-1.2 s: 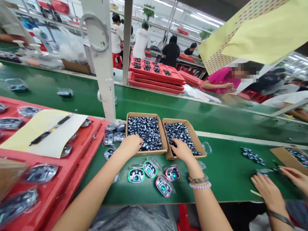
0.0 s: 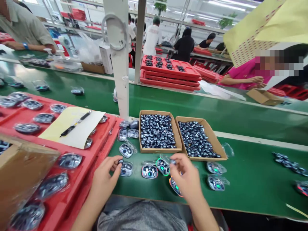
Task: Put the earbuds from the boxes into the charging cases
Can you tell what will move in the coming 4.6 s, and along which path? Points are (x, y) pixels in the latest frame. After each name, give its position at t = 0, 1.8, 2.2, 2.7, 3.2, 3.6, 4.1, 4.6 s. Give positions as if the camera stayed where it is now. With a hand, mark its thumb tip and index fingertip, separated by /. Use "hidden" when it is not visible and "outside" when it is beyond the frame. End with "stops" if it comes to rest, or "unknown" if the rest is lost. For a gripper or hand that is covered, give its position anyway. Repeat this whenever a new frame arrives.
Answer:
clear-lidded charging case: (126, 169) (126, 169) (126, 169) (126, 169) (126, 169) (126, 169) (126, 169) (117, 167)
dark blue earbud: (172, 162) hidden hidden hidden (128, 163) hidden hidden hidden
dark blue earbud: hidden hidden hidden (172, 140) (121, 133) (118, 149) (122, 150) (123, 148)
dark blue earbud: hidden hidden (186, 141) (189, 139) (185, 142) (133, 157) (131, 153) (129, 150)
left hand: (119, 164)/(121, 159) (169, 138)/(173, 138) (170, 142)/(176, 139) (171, 143)/(174, 143) (127, 134)/(128, 130) (124, 147)/(128, 144) (121, 151)/(126, 146) (120, 173)/(120, 156)
right hand: (172, 163)/(172, 159) (186, 141)/(183, 137) (186, 141)/(182, 140) (189, 139)/(186, 138) (186, 143)/(186, 144) (135, 156)/(133, 160) (128, 152)/(129, 156) (151, 165)/(149, 163)

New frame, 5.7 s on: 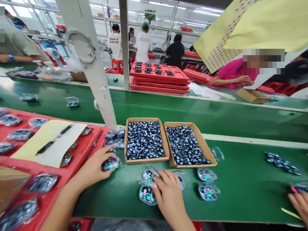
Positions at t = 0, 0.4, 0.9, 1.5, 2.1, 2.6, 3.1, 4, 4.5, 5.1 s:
clear-lidded charging case: (148, 194) (148, 194) (148, 194) (148, 194) (148, 194) (148, 194) (172, 204) hidden hidden hidden
clear-lidded charging case: (151, 176) (189, 172) (235, 166) (244, 172) hidden hidden hidden hidden hidden hidden
clear-lidded charging case: (179, 182) (179, 182) (179, 182) (179, 182) (179, 182) (177, 184) (176, 187) (234, 169) hidden hidden
clear-lidded charging case: (184, 188) (191, 184) (232, 171) (234, 189) (234, 189) (234, 189) (245, 195) hidden hidden hidden
clear-lidded charging case: (112, 162) (114, 164) (117, 165) (207, 130) (223, 146) (221, 148) (221, 148) (221, 148) hidden hidden
clear-lidded charging case: (109, 166) (111, 167) (116, 167) (209, 132) (223, 148) hidden hidden hidden hidden hidden
clear-lidded charging case: (206, 175) (206, 175) (206, 175) (206, 175) (206, 175) (206, 175) (206, 177) (254, 178) hidden hidden
clear-lidded charging case: (207, 192) (207, 192) (207, 192) (207, 192) (207, 192) (206, 192) (206, 190) (244, 188) hidden hidden
clear-lidded charging case: (111, 134) (111, 134) (111, 134) (111, 134) (111, 134) (111, 134) (111, 134) hidden hidden (102, 152)
left hand: (109, 167)/(116, 158) (112, 169)/(119, 160) (117, 166)/(122, 161) (211, 138)/(213, 129) (232, 150)/(225, 143) (173, 224)/(178, 196) (176, 189)/(182, 185) (251, 168)/(247, 161) (163, 142)/(168, 133) (102, 156)/(100, 146)
right hand: (155, 183)/(151, 178) (201, 174)/(194, 163) (245, 169)/(238, 165) (249, 191)/(251, 183) (250, 204)/(255, 199) (218, 194)/(213, 185) (216, 184)/(211, 176) (258, 185)/(254, 181) unknown

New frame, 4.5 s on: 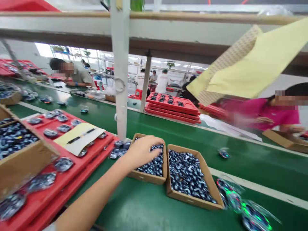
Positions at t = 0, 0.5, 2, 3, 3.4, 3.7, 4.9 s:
clear-lidded charging case: hidden (108, 153) (122, 221) (115, 208) (114, 209) (108, 190) (115, 187)
left hand: (157, 152)/(163, 146) (108, 154)/(110, 146) (112, 230)/(118, 195) (112, 192)/(111, 207) (109, 192)/(108, 211) (103, 178)/(103, 177) (114, 173)/(107, 188)

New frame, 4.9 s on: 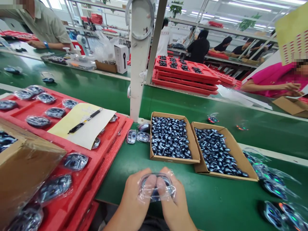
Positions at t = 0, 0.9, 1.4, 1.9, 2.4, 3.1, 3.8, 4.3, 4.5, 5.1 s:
clear-lidded charging case: (156, 187) (163, 182) (173, 204) outside outside (161, 216) (156, 188) (162, 195) (164, 195) (173, 180)
left hand: (155, 176)/(148, 192) (170, 205)/(166, 184) (178, 228)/(174, 191) outside/(178, 223) outside outside/(167, 201) (155, 205)/(158, 177) (160, 207)/(157, 174) (165, 209)/(161, 176) (136, 142)/(136, 130)
right hand: (158, 180)/(159, 190) (172, 169)/(170, 178) (189, 202)/(187, 194) unknown

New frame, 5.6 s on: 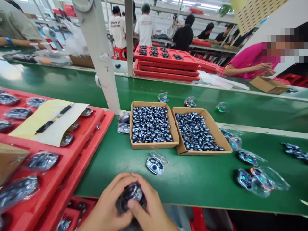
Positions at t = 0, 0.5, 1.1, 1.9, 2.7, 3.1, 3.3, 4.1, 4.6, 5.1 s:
clear-lidded charging case: (131, 196) (139, 181) (148, 204) (181, 175) stops
clear-lidded charging case: (124, 128) (124, 128) (124, 128) (116, 138) (135, 197) (133, 204) (132, 192) (136, 166) stops
clear-lidded charging case: (125, 118) (125, 118) (125, 118) (125, 118) (125, 118) (125, 118) (125, 118) (125, 119) (104, 156) (134, 199)
left hand: (129, 197)/(133, 175) (137, 193)/(140, 168) (141, 223)/(154, 193) (118, 143)/(117, 133) (135, 210)/(139, 184) (131, 213)/(136, 192) (126, 191)/(135, 181) (127, 126)/(120, 114) (108, 146)/(115, 141) (130, 213)/(131, 185)
right hand: (133, 202)/(134, 177) (143, 182)/(141, 176) (160, 205)/(148, 196) (203, 191)/(197, 182) (143, 217)/(135, 184) (149, 208)/(137, 189) (150, 192)/(140, 175) (156, 194)/(148, 185) (148, 195)/(142, 179) (139, 221)/(136, 183)

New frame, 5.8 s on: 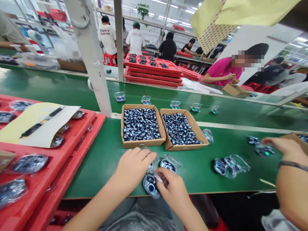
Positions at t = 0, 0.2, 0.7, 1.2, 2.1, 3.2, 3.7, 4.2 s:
clear-lidded charging case: (151, 186) (153, 181) (157, 178) stops
dark blue earbud: hidden hidden hidden (147, 123) (117, 159) (124, 163) stops
dark blue earbud: hidden hidden hidden (173, 135) (135, 167) (132, 165) stops
left hand: (148, 163)/(153, 158) (153, 152)/(153, 154) (147, 132)/(152, 131) (150, 126)/(151, 126) (118, 162)/(121, 157) (121, 161)/(122, 160) (132, 135)/(135, 132) (140, 123)/(142, 122)
right hand: (159, 179)/(154, 175) (161, 172)/(158, 168) (177, 135)/(175, 131) (172, 136)/(170, 134) (136, 173)/(135, 170) (150, 167)/(147, 166) (182, 133)/(184, 129) (181, 131)/(180, 130)

